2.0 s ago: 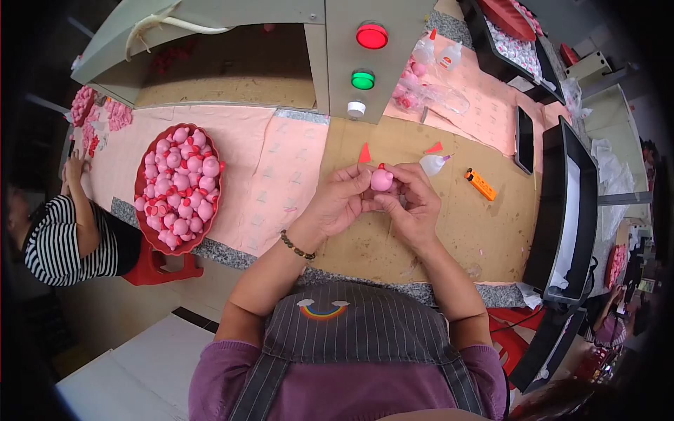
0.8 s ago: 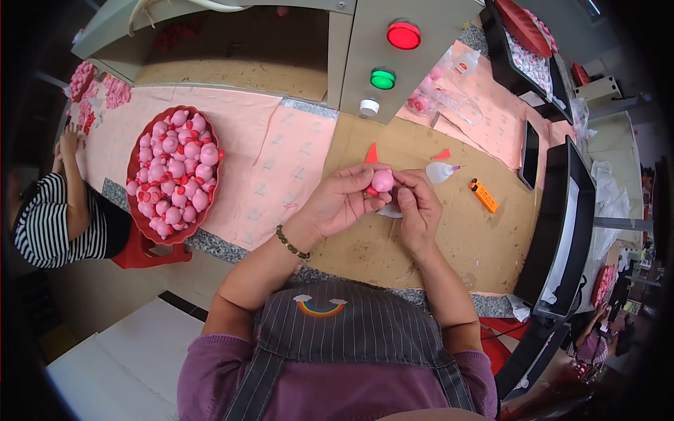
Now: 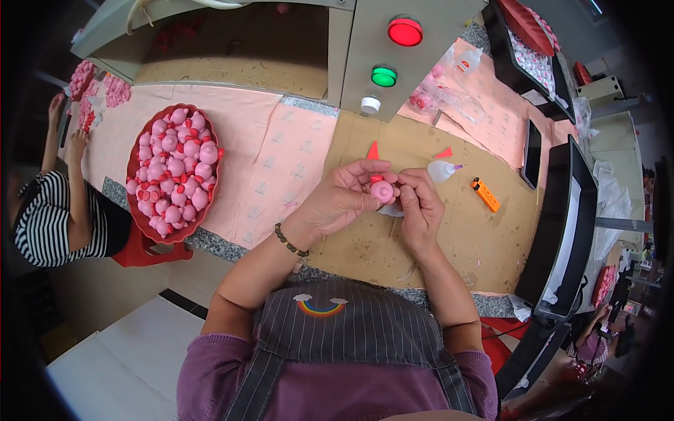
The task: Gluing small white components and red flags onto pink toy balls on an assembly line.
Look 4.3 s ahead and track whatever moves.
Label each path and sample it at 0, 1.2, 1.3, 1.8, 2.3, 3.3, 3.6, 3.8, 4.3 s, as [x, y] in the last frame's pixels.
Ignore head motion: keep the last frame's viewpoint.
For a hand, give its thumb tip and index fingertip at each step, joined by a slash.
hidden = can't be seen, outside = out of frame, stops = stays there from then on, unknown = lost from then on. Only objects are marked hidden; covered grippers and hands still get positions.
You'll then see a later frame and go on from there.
glue bottle with purple nozzle: [442, 171] [442, 171] [442, 171] [442, 171] [442, 171] [441, 186] [461, 202] [460, 203] [447, 205]
left hand: [378, 197]/[388, 164] [378, 197]/[389, 177] [378, 197]/[388, 178] [386, 206]/[391, 180] [383, 200]/[388, 188] [379, 200]/[382, 191] [380, 203]/[384, 197] [378, 206]/[383, 201] [378, 210]/[386, 205]
right hand: [404, 187]/[395, 178] [387, 201]/[392, 177] [389, 199]/[397, 178] [406, 203]/[400, 182] [412, 201]/[399, 186] [432, 194]/[437, 180] [452, 214]/[459, 193] [451, 215]/[459, 194] [436, 211]/[443, 198]

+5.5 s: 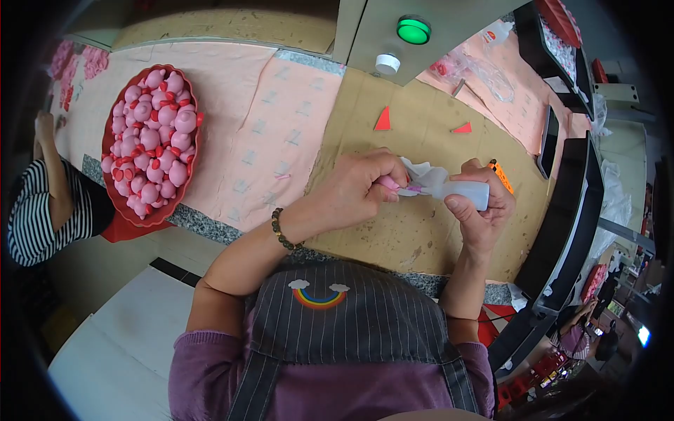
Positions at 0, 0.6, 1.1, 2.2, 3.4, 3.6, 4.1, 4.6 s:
pink toy ball with red parts: [389, 182] [388, 183] [388, 183] [390, 183] [391, 159] [390, 159] [386, 165] [389, 170]
glue bottle with purple nozzle: [462, 194] [462, 195] [459, 196] [458, 198] [468, 150] stops
crumpled white tissue: [424, 177] [424, 177] [424, 177] [424, 177] [410, 182] [421, 171] [418, 145] [401, 148]
left hand: [385, 187]/[396, 186] [383, 186]/[397, 186] [383, 187]/[397, 186] [384, 186]/[399, 183] [395, 197]/[409, 151] [393, 197]/[408, 149] [401, 178]/[405, 155] [397, 184]/[412, 158]
right hand: [444, 200]/[457, 181] [444, 203]/[457, 185] [439, 204]/[454, 185] [436, 206]/[453, 187] [419, 190]/[427, 177] [422, 182]/[423, 171] [417, 146]/[422, 144] [420, 170]/[425, 159]

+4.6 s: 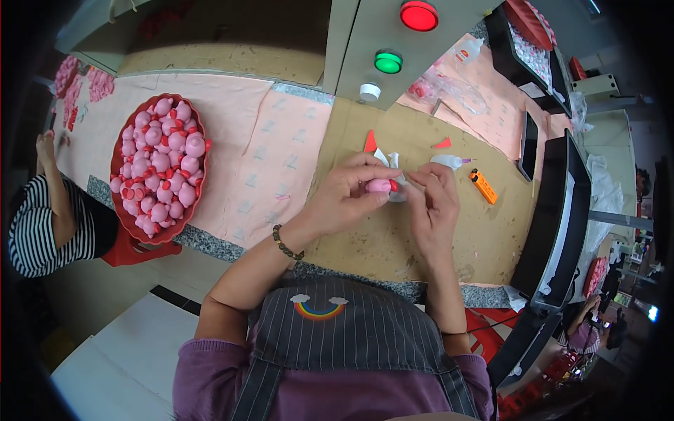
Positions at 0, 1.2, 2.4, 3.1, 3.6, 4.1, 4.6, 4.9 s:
pink toy ball with red parts: [379, 186] [390, 192] [394, 201] stops
left hand: [387, 199]/[399, 174] [388, 206]/[397, 184] [387, 203]/[394, 195] stops
right hand: [407, 185]/[411, 174] [399, 205]/[406, 183] [401, 204]/[405, 190] stops

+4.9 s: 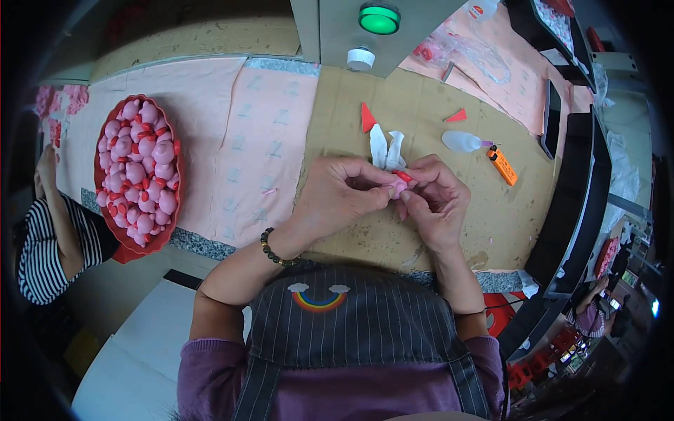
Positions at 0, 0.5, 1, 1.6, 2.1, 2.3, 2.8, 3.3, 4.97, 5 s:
pink toy ball with red parts: [397, 186] [397, 187] [394, 189] [386, 184] [384, 181] [380, 177] [385, 178] [350, 146] [370, 157] [371, 157]
crumpled white tissue: [386, 151] [386, 151] [386, 151] [386, 151] [386, 151] [386, 151] [386, 151] [379, 163] [397, 174] [397, 174]
red triangular plastic piece: [366, 118] [366, 118] [366, 118] [366, 118] [366, 118] [366, 118] [366, 118] [366, 118] [392, 153] [396, 150]
left hand: [390, 191]/[396, 181] [389, 191]/[395, 181] [392, 196]/[397, 188] [391, 198]/[397, 173] [388, 191]/[386, 173] [387, 186]/[387, 169] [383, 191]/[387, 163] [362, 161]/[349, 126] [362, 153]/[378, 141] [362, 152]/[379, 141]
right hand: [404, 191]/[409, 180] [406, 191]/[407, 178] [402, 189]/[409, 180] [411, 185]/[407, 180] [413, 171]/[404, 157] [411, 172]/[402, 156] [414, 176]/[405, 168] [395, 155]/[392, 145] [402, 154]/[400, 154] [404, 153]/[403, 152]

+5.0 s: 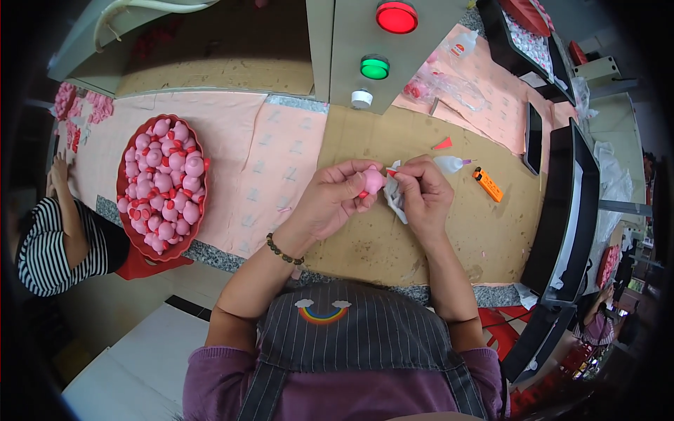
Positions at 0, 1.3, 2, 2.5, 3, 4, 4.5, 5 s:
pink toy ball with red parts: [372, 181] [371, 185] [373, 193] [352, 199] [365, 210] [368, 208] [358, 204] [359, 206]
red triangular plastic piece: [392, 173] [366, 195] [383, 179] [382, 197] [367, 195] [371, 191] [373, 189] [381, 195]
left hand: [364, 176]/[378, 168] [365, 182]/[379, 171] [365, 172]/[384, 177] [342, 154]/[364, 203] [357, 167]/[374, 201] [362, 161]/[373, 196] [361, 161]/[370, 196] [357, 158]/[368, 203]
right hand: [399, 177]/[398, 176] [380, 189]/[382, 192] [394, 180]/[395, 183] [391, 193]/[392, 195] [379, 192]/[381, 197] [379, 185]/[378, 190] [381, 202]/[384, 198] [388, 194]/[395, 192]

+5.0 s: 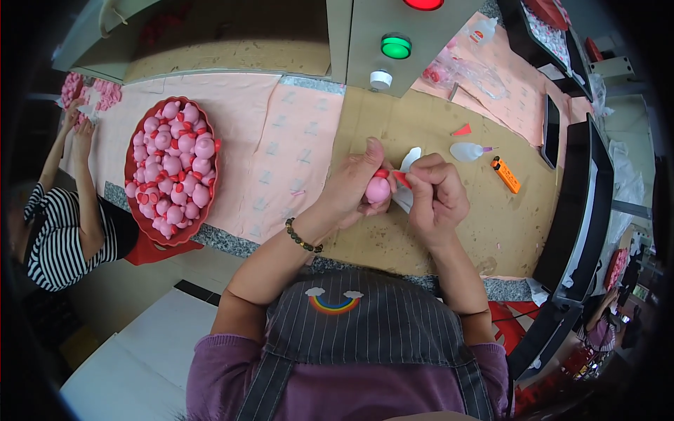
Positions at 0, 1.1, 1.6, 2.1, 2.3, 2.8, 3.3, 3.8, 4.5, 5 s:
pink toy ball with red parts: [377, 189] [375, 170] [378, 173] [380, 180] [380, 180] [380, 179] [379, 178] [377, 176] stops
red triangular plastic piece: [401, 179] hidden hidden [410, 181] [411, 176] [385, 163] hidden hidden [402, 158] [405, 166]
left hand: [375, 140]/[386, 187] [367, 134]/[380, 160] [368, 137]/[382, 161] [383, 144]/[392, 177] [376, 139]/[393, 177] [373, 150]/[386, 167] [370, 151]/[385, 168] [373, 148]/[388, 165] stops
right hand: [407, 178]/[414, 176] [380, 174]/[380, 177] [380, 155]/[382, 159] [418, 173]/[418, 169] [414, 177]/[416, 173] [394, 169]/[388, 161] [389, 172]/[384, 167] [384, 173]/[379, 172] [407, 156]/[406, 149] [410, 164]/[409, 147]

